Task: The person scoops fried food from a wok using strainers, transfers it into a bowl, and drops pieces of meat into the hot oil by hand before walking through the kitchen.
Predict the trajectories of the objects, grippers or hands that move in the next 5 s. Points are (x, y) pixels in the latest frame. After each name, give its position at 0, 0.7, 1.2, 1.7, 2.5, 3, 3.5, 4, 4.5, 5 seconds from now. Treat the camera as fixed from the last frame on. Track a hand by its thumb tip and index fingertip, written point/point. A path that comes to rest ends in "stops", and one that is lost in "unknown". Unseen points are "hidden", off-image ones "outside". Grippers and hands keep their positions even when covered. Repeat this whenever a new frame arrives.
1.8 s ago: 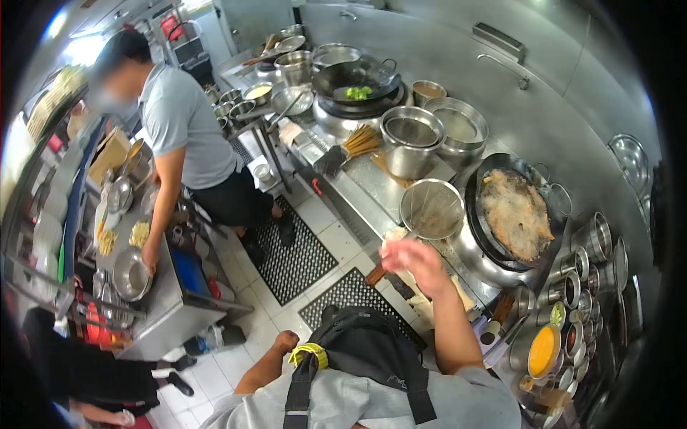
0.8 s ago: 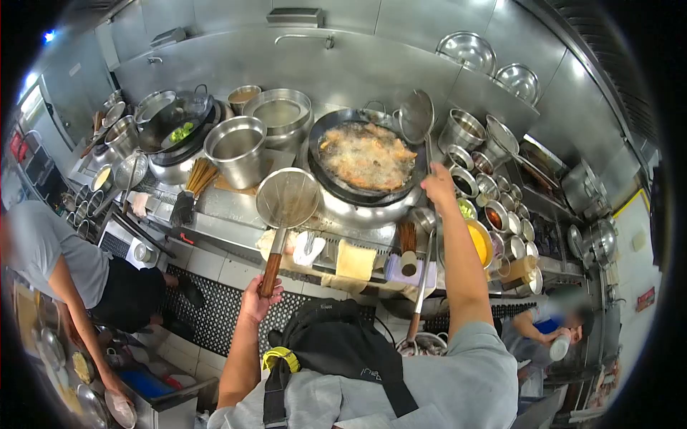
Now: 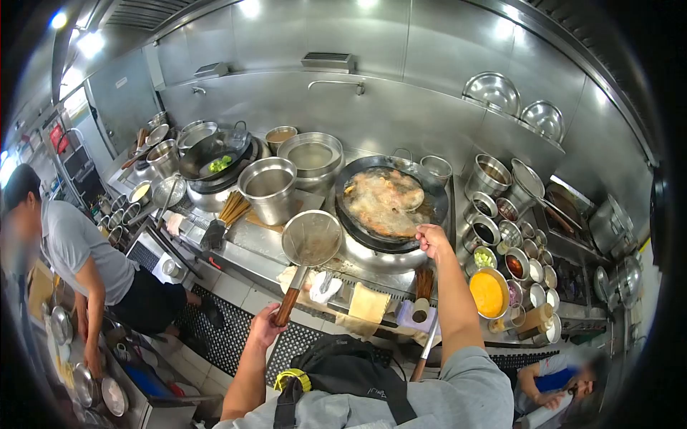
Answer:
large wire strainer with wooden handle: (311, 239) (308, 230) (336, 185) (382, 190) (378, 181) (368, 170) (360, 171) (359, 179) (390, 191) (388, 195)
fine mesh skimmer with metal handle: (400, 194) (387, 199) (413, 190) (412, 173) (442, 190) (404, 214) (388, 213) (417, 191) (402, 174) (432, 168)
golden fried food pieces: (384, 202) (378, 196) (401, 186) (402, 174) (379, 187) (366, 174) (354, 177) (355, 184) (386, 188) (381, 194)
left hand: (273, 307)/(280, 306) (278, 311)/(282, 298) (300, 272)/(299, 257) (362, 245)/(362, 240) (353, 242)/(354, 236) (342, 240)/(344, 228) (335, 241)/(335, 230) (337, 246)/(337, 237) (378, 242)/(379, 242) (369, 239)/(371, 240)
right hand: (418, 227)/(419, 227) (420, 233)/(421, 234) (442, 230)/(441, 229) (425, 240)/(428, 229) (459, 238)/(459, 232) (441, 254)/(439, 249) (432, 253)/(430, 249) (445, 240)/(444, 235) (403, 254)/(411, 241) (434, 245)/(440, 232)

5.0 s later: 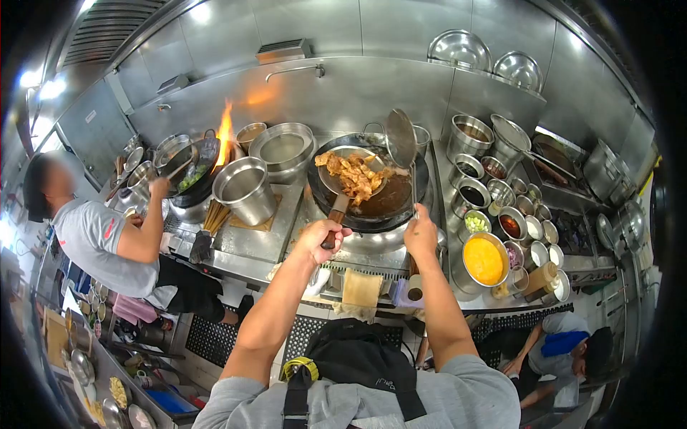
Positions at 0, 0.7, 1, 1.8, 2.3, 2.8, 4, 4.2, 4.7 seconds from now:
large wire strainer with wooden handle: (352, 176) (344, 173) (342, 170) (324, 141) (328, 174) (360, 179) (321, 146) (307, 158) (322, 162)
fine mesh skimmer with metal handle: (400, 138) (385, 134) (417, 148) (376, 165) (384, 147) (374, 144) (356, 164) (368, 162) (381, 161)
golden fried food pieces: (352, 175) (343, 174) (342, 170) (326, 141) (330, 175) (359, 178) (321, 145) (307, 157) (325, 161)
left hand: (340, 226)/(342, 227) (329, 229)/(331, 227) (324, 228)/(328, 226) (305, 214)/(308, 205) (318, 236)/(317, 231) (337, 231)/(341, 231) (298, 216)/(299, 209) (295, 226)/(296, 218) (312, 225)/(313, 220)
right hand: (414, 220)/(418, 205) (405, 220)/(408, 210) (433, 206)/(435, 199) (394, 197)/(395, 195) (406, 201)/(408, 196) (407, 229)/(408, 210) (370, 192)/(368, 191) (378, 189)/(378, 187) (402, 209)/(403, 204)

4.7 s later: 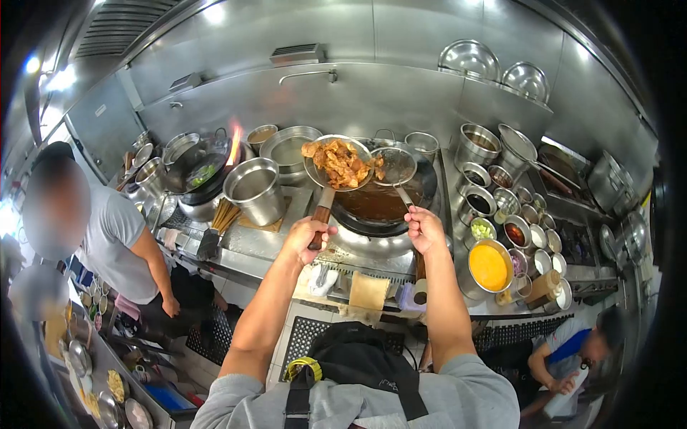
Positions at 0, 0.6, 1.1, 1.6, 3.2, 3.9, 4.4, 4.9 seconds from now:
large wire strainer with wooden handle: (337, 164) (356, 181) (341, 181) (339, 186) (373, 183) hidden hidden (312, 197)
fine mesh skimmer with metal handle: (392, 166) (342, 165) (365, 141) (368, 119) (248, 182) stops
steel bowl: (110, 410) (110, 410) (110, 410) (110, 410) (110, 410) (103, 414) (106, 417) (113, 381)
golden fried food pieces: (340, 163) (356, 186) (343, 181) (341, 186) (365, 189) hidden hidden (289, 210)
left hand: (325, 225)/(326, 220) (338, 239)/(340, 235) (327, 238)/(330, 230) (332, 247)/(337, 237) (238, 302)/(244, 303) (115, 415)/(118, 415) (115, 415)/(117, 416) (137, 399)/(137, 396)
right hand: (412, 213)/(413, 208) (389, 247)/(387, 222) (425, 233)/(420, 210) (391, 209)/(393, 190) (375, 208)/(371, 210) (279, 237)/(276, 234) (227, 255)/(223, 250) (309, 207)/(310, 205)

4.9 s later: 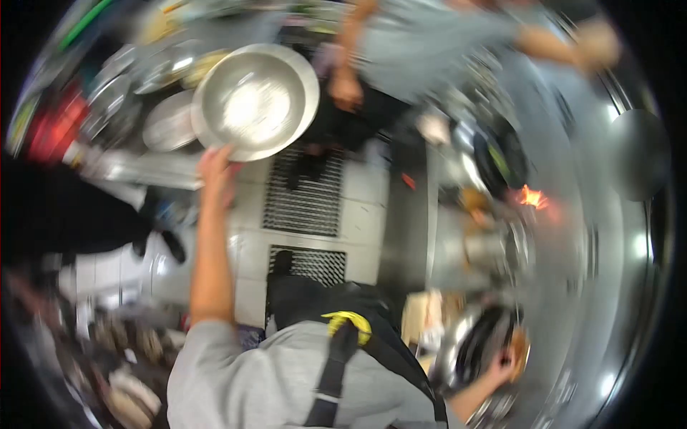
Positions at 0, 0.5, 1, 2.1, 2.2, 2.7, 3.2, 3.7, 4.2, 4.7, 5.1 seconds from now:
large wire strainer with wooden handle: (517, 354) (502, 340) (488, 297) (465, 292) (463, 293) (460, 299) stops
steel bowl: (255, 103) (468, 306) (497, 307) (409, 251) (373, 219) (178, 60) (165, 56) stops
golden fried food pieces: (518, 353) (520, 357) (507, 319) (399, 246) (364, 216) (179, 61) (166, 54) stops
left hand: (231, 147)/(233, 141) (440, 293)/(438, 292) (481, 306)/(479, 304) (372, 272)/(369, 271) (335, 256)/(332, 254) (163, 89)/(160, 90) (156, 67)/(156, 69) (281, 142)/(282, 145) (309, 156)/(308, 155) (346, 210)/(344, 205) (264, 130)/(261, 121)
right hand: (511, 354)/(513, 354) (488, 374)/(487, 370) (465, 361)/(466, 362) (446, 328)/(441, 329) (445, 323)/(438, 322) (429, 321)/(442, 319) (420, 267)/(431, 259) (392, 224)/(396, 213) (387, 269)/(392, 258) (411, 316)/(417, 306) (404, 332)/(409, 321)

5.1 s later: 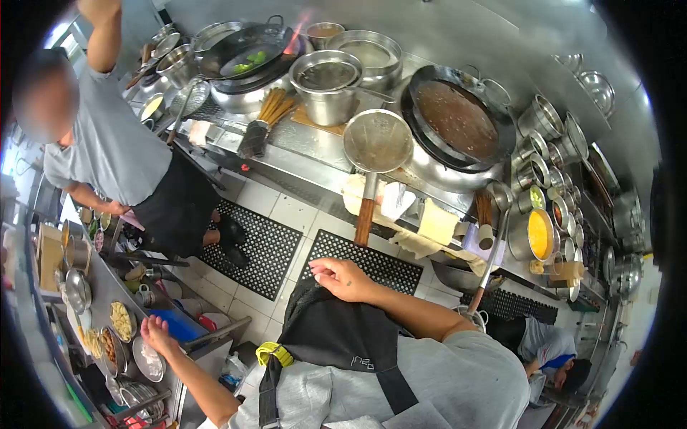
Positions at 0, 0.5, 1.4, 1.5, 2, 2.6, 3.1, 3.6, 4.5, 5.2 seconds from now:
left hand: (149, 319)/(146, 317) (147, 355)/(139, 360) (147, 356)/(142, 353) (151, 356)/(144, 353) (144, 352)/(140, 356) (153, 355)/(147, 357) (155, 356)/(146, 356) (145, 350)/(142, 356) (154, 360)/(146, 364) (160, 361)/(148, 363)
right hand: (319, 277)/(313, 265) (262, 276)/(258, 266) (242, 257)/(239, 248) (243, 257)/(240, 248) (329, 254)/(329, 252) (341, 252)/(339, 254) (330, 251)/(328, 253) (348, 253)/(346, 254) (339, 253)/(340, 255) (334, 256)/(336, 260)

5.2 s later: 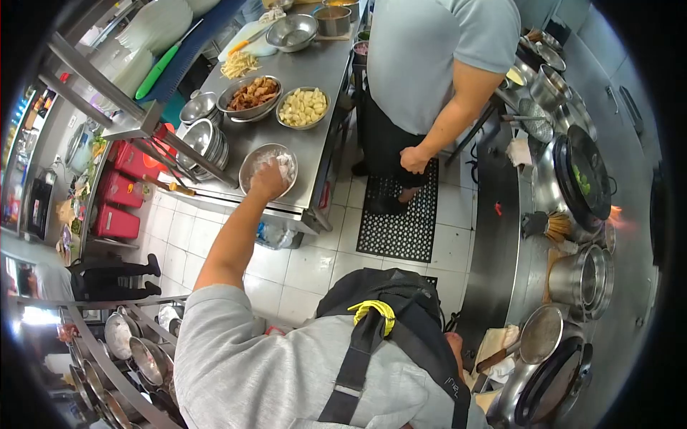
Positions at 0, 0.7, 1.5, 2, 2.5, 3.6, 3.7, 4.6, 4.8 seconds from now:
handful of floured raw meat: (276, 168) (255, 162) (478, 276) (520, 399) (517, 405) (511, 413) (510, 410) stops
left hand: (281, 178)/(268, 159) (241, 149)/(251, 147) (488, 265)/(491, 271) (518, 408)/(524, 399) (511, 409)/(519, 405) (511, 421)/(515, 415) (511, 418)/(515, 411) (513, 413)/(517, 408) (513, 413)/(519, 410)
right hand: (448, 332)/(444, 335) (447, 337)/(443, 338) (444, 398)/(442, 397) outside/(510, 428) (512, 415)/(522, 410) (515, 423)/(516, 420) (516, 422)/(515, 419) (550, 428)/(548, 428) (544, 427)/outside

